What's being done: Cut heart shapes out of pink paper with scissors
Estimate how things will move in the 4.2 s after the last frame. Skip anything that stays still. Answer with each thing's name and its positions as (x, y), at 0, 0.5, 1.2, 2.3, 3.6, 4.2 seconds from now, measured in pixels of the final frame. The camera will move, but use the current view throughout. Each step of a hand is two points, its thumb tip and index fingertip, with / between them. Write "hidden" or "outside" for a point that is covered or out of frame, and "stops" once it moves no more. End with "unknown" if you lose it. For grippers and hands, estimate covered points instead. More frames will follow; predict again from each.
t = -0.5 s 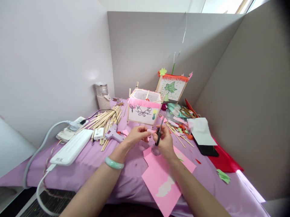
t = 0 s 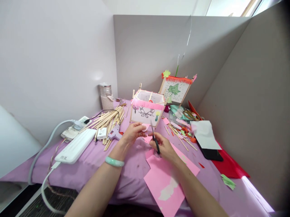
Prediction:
black-handled scissors: (155, 139) (153, 140) (153, 140) (153, 141) (153, 142) (158, 134)
right hand: (150, 141)/(148, 136) (148, 144)/(145, 138) (148, 144)/(146, 138) (148, 144)/(146, 139) (148, 146)/(146, 142) (151, 140)/(154, 128)

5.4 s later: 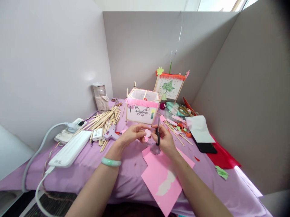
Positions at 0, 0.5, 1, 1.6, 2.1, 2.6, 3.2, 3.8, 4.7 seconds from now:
small pink paper heart: (148, 133) (149, 134) (149, 136) (149, 135) (149, 136) (147, 133) (149, 131) (143, 126) (145, 125)
left hand: (148, 134)/(151, 129) (150, 137)/(152, 132) (151, 134)/(151, 132) (148, 132)/(149, 135) (148, 132)/(149, 135) (149, 131)/(147, 132) (149, 130)/(145, 131) (147, 128)/(145, 128) (145, 126)/(144, 128)

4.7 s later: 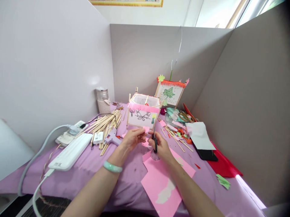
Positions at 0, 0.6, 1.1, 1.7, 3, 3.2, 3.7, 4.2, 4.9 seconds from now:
black-handled scissors: (155, 137) (150, 141) stops
left hand: (146, 130)/(146, 133) (147, 130)/(147, 133) (147, 130)/(147, 133) (147, 131)/(147, 133) (144, 128)/(143, 129) (143, 127)/(142, 129) (142, 126)/(140, 129) (141, 125)/(140, 128) (145, 129)/(142, 129)
right hand: (148, 139)/(148, 134) (144, 143)/(145, 136) stops

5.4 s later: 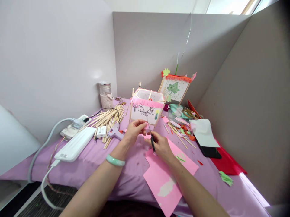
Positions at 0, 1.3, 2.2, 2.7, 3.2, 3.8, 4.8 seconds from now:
black-handled scissors: (151, 136) (161, 131) (173, 127) (183, 127) (181, 136) (178, 136) (183, 135)
pale pink paper scrap: hidden (153, 143) (153, 143) (154, 143) (153, 134) stops
left hand: (148, 124)/(147, 124) (148, 124)/(149, 123) (141, 131)/(143, 131) (155, 145)/(154, 142) (150, 135)/(152, 139) (155, 134)/(153, 133) (157, 133)/(153, 133)
right hand: (146, 139)/(147, 135) (152, 133)/(156, 125) (165, 127)/(170, 122) (176, 123)/(181, 120) (182, 139)/(185, 132) (180, 138)/(182, 135) (167, 140)/(164, 138)

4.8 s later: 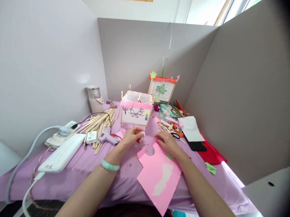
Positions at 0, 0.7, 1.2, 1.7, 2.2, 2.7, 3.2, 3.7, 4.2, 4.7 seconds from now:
large pink paper sheet: (160, 174) (160, 155) (166, 156) (159, 161) (163, 153) (162, 144) (158, 134) (159, 127) (159, 122) (157, 120)
pale pink paper scrap: (143, 133) (136, 129) hidden hidden hidden hidden hidden hidden hidden hidden
left hand: (147, 133)/(144, 133) (136, 131)/(138, 129) (134, 130)/(136, 129) (139, 135)/(139, 137) (138, 126)/(140, 126) (144, 128)/(142, 129) (142, 127)/(141, 129) (144, 129)/(143, 130) (144, 129)/(144, 129) (140, 128)/(139, 126)
right hand: (158, 139)/(155, 137) (169, 132)/(169, 130) (173, 135)/(171, 133) (163, 136)/(163, 136) (170, 128)/(171, 128) (176, 125)/(177, 126) (172, 127)/(171, 126) (175, 125)/(174, 124) (168, 130)/(167, 126) (171, 131)/(168, 128)

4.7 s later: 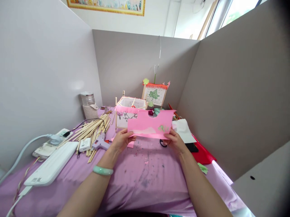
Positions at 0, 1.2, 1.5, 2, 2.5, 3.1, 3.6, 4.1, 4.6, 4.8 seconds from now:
large pink paper sheet: (150, 124) (147, 124) (149, 124) (147, 126) (142, 149) (143, 150) (143, 150) (143, 150) (143, 143) (150, 150)
left hand: (134, 133)/(134, 131) (132, 135)/(131, 133) (137, 131)/(137, 131) (136, 131)/(134, 134) (127, 147)/(127, 140) (151, 177)/(153, 161) (140, 172)/(139, 159) (130, 163)/(132, 163) (131, 149)/(133, 151) (132, 138)/(133, 143)
right hand: (164, 134)/(162, 131) (162, 134)/(163, 133) (164, 130)/(165, 133) (162, 134)/(167, 138) (157, 154)/(157, 152) (144, 177)/(144, 157) (151, 179)/(156, 162) (157, 162)/(157, 160) (158, 147)/(157, 150) (161, 139)/(162, 144)

